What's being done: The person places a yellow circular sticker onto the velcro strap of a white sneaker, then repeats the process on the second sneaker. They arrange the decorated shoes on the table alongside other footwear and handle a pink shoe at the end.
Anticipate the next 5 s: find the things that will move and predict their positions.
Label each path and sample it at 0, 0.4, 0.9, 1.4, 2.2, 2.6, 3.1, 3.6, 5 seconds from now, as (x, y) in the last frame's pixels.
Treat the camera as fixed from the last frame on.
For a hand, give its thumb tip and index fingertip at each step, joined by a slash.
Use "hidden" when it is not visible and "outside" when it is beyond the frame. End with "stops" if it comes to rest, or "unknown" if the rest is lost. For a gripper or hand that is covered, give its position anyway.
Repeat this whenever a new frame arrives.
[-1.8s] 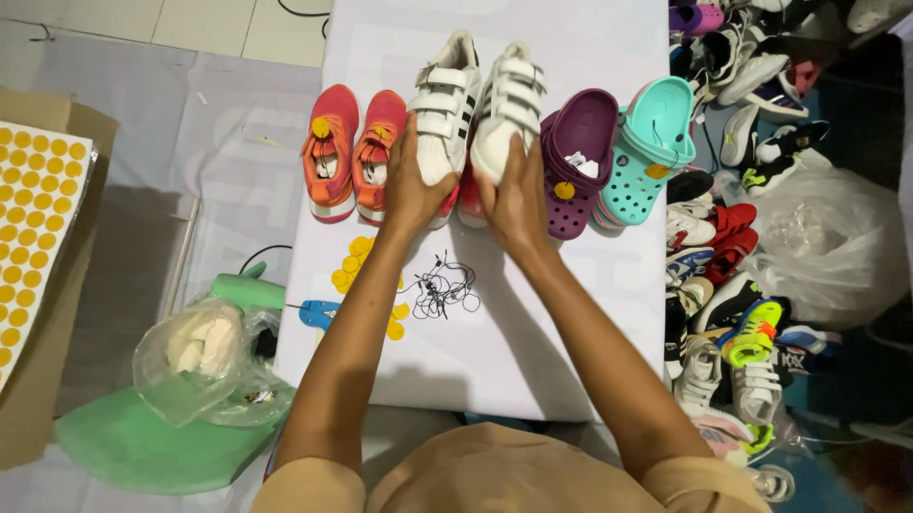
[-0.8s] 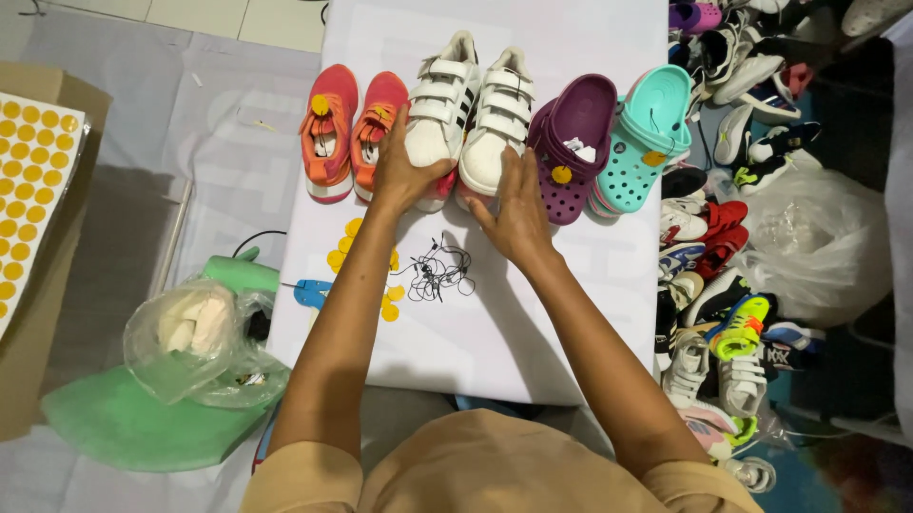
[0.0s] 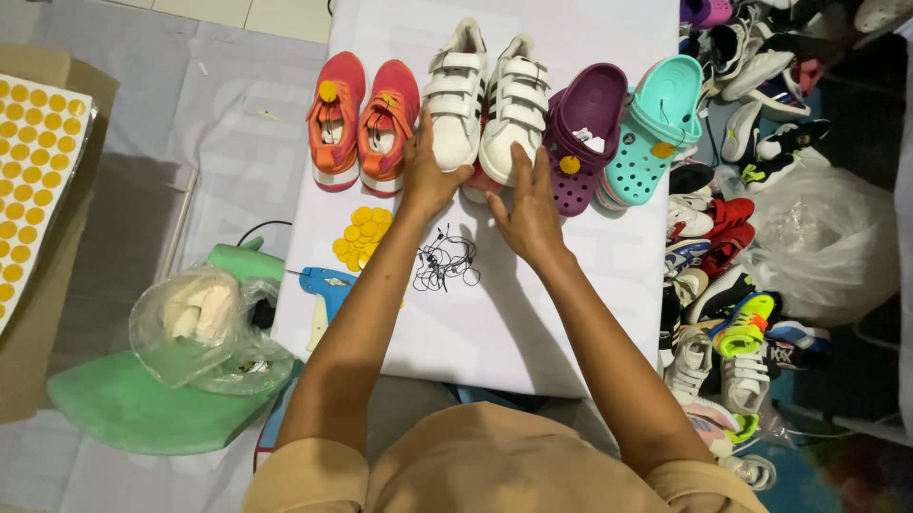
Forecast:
white velcro sneaker with black stripes: (455, 97) (463, 92) (465, 91) (487, 166) (487, 166) hidden hidden hidden hidden
white velcro sneaker with black stripes: (515, 110) (517, 110) (515, 129) stops
tangle of black tag strings: (445, 261) (445, 261) (445, 261) (445, 261) (488, 272) (489, 279) (486, 284) (486, 284) (484, 269)
single black tag string: hidden hidden hidden hidden (445, 246) (443, 245) (440, 281) (449, 296) (435, 323)
left hand: (472, 169)/(427, 110) (462, 169)/(432, 99) (456, 163)/(407, 91) (480, 367)/(480, 364) (505, 342)/(504, 307) (471, 270)/(474, 249) (437, 290)/(440, 291) (424, 286)/(423, 283) (426, 327)/(425, 311)
right hand: (490, 194)/(516, 143) (492, 201)/(516, 146) (514, 231)/(548, 174) (544, 365)/(572, 320) (542, 374)/(563, 338) (544, 374)/(565, 339) (545, 373)/(564, 338) (546, 374)/(564, 338) (481, 344)/(480, 314)

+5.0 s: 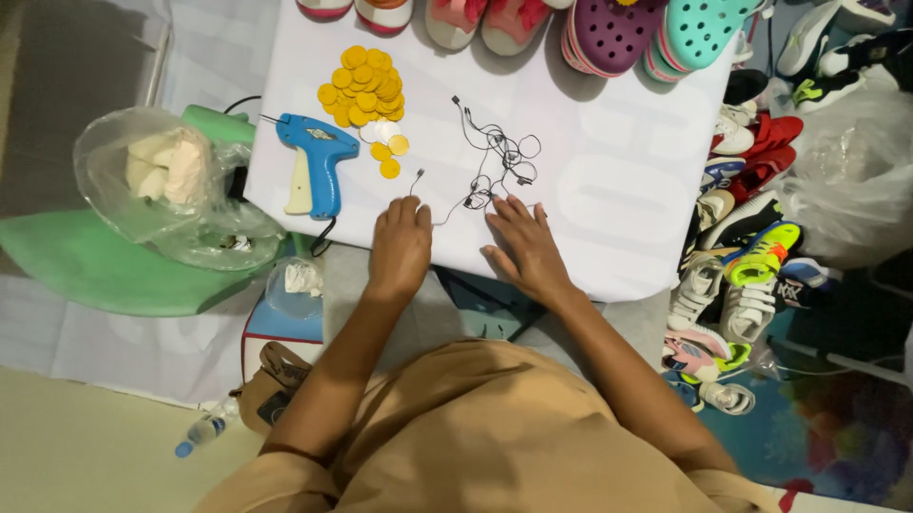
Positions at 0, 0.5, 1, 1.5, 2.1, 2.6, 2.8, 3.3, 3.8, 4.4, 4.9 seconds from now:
tangle of black tag strings: (496, 160) (498, 117) (510, 116) stops
single black tag string: (435, 222) (435, 208) (479, 217) (510, 224) (510, 218) (501, 224) (497, 223) (502, 220) (459, 191) (458, 198) (462, 191)
round yellow tag: hidden hidden (484, 239) (502, 256) (518, 244) (513, 252) (507, 250) (511, 248) (447, 177) (461, 215) (612, 257)
left hand: (425, 226)/(425, 209) (413, 228)/(412, 227) (466, 226)/(474, 219) (477, 235)/(487, 230) (483, 248)/(490, 217) (483, 242)/(484, 233) (483, 242)/(484, 236) (490, 245)/(492, 240) (430, 191)/(422, 171) (432, 211)/(430, 195) (495, 221)/(481, 178)
right hand: (483, 247)/(486, 215) (483, 165)/(498, 124) (494, 244)/(481, 234) (530, 228)/(526, 226) (507, 243)/(511, 234) (502, 252)/(501, 240) (501, 248)/(500, 240) (507, 241)/(505, 229) (516, 235)/(513, 222) (503, 236)/(506, 221) (540, 243)/(555, 222)

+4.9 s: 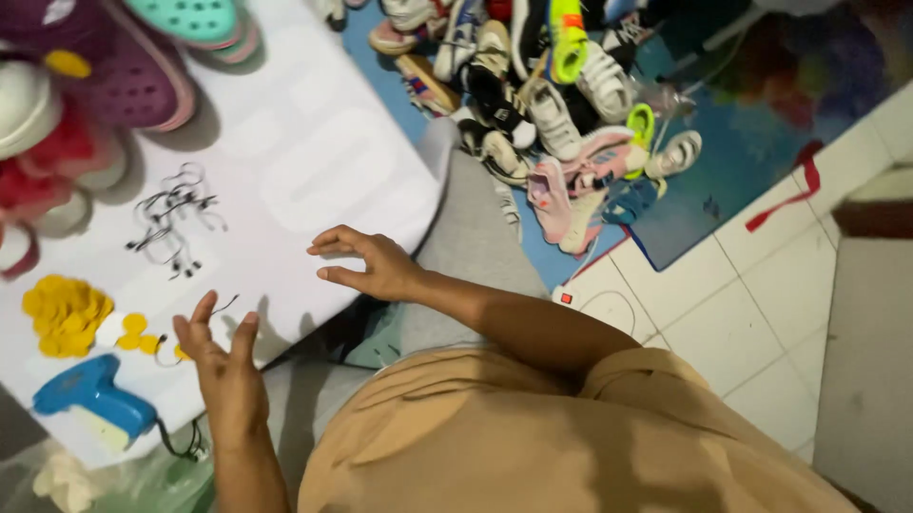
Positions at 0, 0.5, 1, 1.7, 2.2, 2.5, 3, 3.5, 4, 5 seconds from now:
white strap sneaker with cream sole: (553, 120) (553, 120) (553, 120) (553, 120) (532, 93) (555, 76) (596, 68) (584, 88) (563, 131) (562, 77)
left hand: (251, 320)/(217, 295) (325, 264)/(342, 281) (520, 233)/(528, 233) (524, 183)/(518, 177) (521, 169)/(515, 159) (518, 168)/(512, 157) (520, 174)/(503, 156) (507, 137)/(489, 148) (503, 151)/(482, 145) (500, 148)/(501, 143)
right hand: (325, 278)/(319, 249) (376, 252)/(377, 209) (537, 214)/(548, 196) (509, 182)/(513, 163) (496, 169)/(500, 155) (543, 158)/(539, 152) (574, 163)/(580, 157) (530, 191)/(541, 182) (529, 187)/(534, 193) (496, 227)/(508, 236)

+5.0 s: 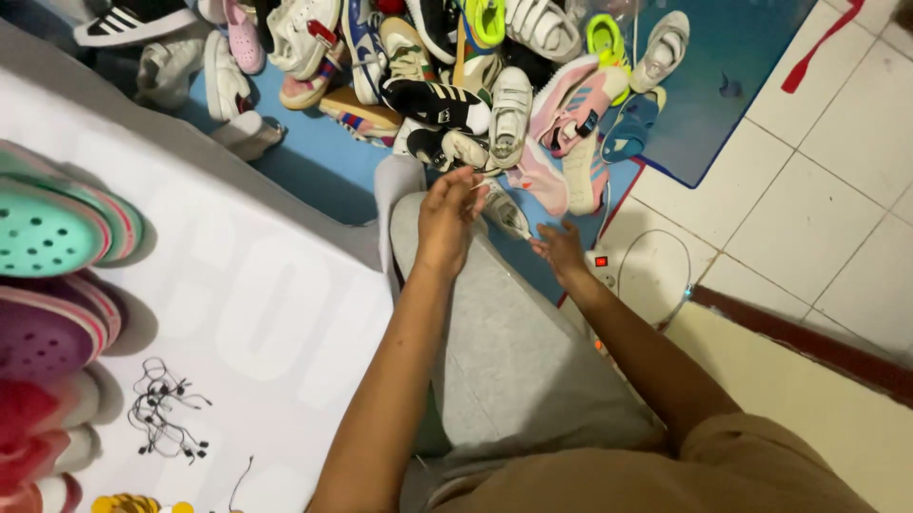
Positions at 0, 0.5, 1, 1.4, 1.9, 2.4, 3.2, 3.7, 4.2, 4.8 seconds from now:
pink slip-on shoe with orange logo: (539, 177) (539, 177) (519, 151) (518, 132) (458, 114) (471, 135) (389, 144) outside outside outside
pink slip-on shoe with white sole: (583, 177) (583, 177) (583, 177) (583, 177) (583, 177) (585, 151) (657, 139) (502, 301) (309, 433) (210, 420)
left hand: (468, 180)/(470, 169) (488, 205)/(494, 196) (492, 192)/(487, 181) (511, 201)/(490, 178) (533, 199)/(490, 135) (526, 218)/(502, 181) (517, 221)/(479, 181) (362, 481)/(288, 463) outside (336, 500)/(273, 510)
right hand: (541, 223)/(566, 220) (544, 232)/(554, 227) (503, 198)/(504, 186) (509, 182)/(533, 151) (533, 217)/(524, 161) (576, 85)/(568, 87) (662, 150)/(666, 137) (528, 299)/(517, 276) (340, 404)/(301, 381) (337, 464)/(296, 426)

